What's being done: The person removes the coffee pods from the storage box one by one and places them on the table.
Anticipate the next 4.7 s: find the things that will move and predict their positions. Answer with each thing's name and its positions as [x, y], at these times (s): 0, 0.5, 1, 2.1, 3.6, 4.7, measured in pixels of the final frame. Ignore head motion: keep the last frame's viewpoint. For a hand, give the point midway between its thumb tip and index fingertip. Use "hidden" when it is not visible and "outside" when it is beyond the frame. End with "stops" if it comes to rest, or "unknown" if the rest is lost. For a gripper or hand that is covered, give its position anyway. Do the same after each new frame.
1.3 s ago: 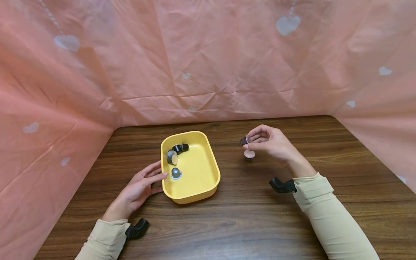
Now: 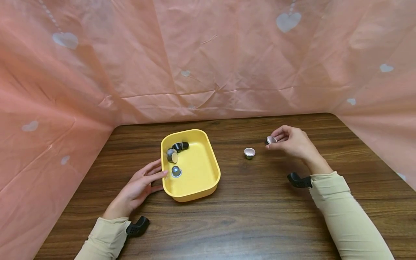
dark coffee pod with silver lid: [270, 141] [269, 150] [268, 152] stops
right hand: [272, 142] [270, 151] [270, 153] [271, 145] [258, 125] [191, 129]

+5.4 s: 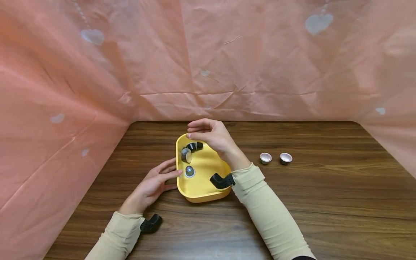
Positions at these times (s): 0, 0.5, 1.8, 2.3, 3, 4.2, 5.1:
right hand: [192, 131] [189, 136] [188, 167] [188, 169] [190, 162] [193, 170] [190, 169]

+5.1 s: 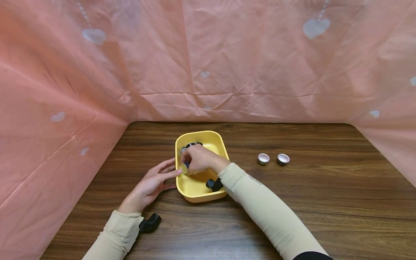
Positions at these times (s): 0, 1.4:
dark gray coffee pod with silver lid: [185, 168] [189, 137]
right hand: [189, 169] [191, 139]

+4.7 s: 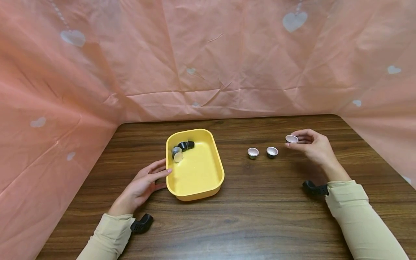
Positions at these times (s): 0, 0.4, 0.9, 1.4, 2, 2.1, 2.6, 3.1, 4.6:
dark gray coffee pod with silver lid: [291, 140] [291, 146] [290, 150] [290, 152] [290, 152] [290, 152] [290, 153] [290, 153] hidden
right hand: [292, 140] [291, 145] [291, 150] [291, 153] [290, 153] [291, 151] [296, 140] [295, 128] [257, 114]

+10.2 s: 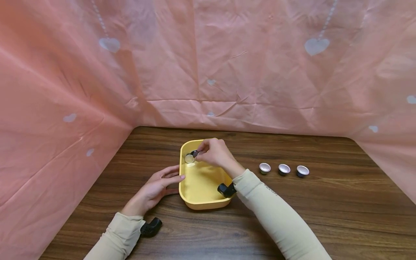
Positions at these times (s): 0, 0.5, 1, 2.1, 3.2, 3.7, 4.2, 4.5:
blue-gray coffee pod with silver lid: [196, 154] [198, 151] [207, 150] [237, 154] [272, 166] [268, 176] [266, 180] [266, 180]
right hand: [200, 156] [203, 152] [212, 150] [240, 155] [272, 166] [267, 176] [266, 180] [266, 179]

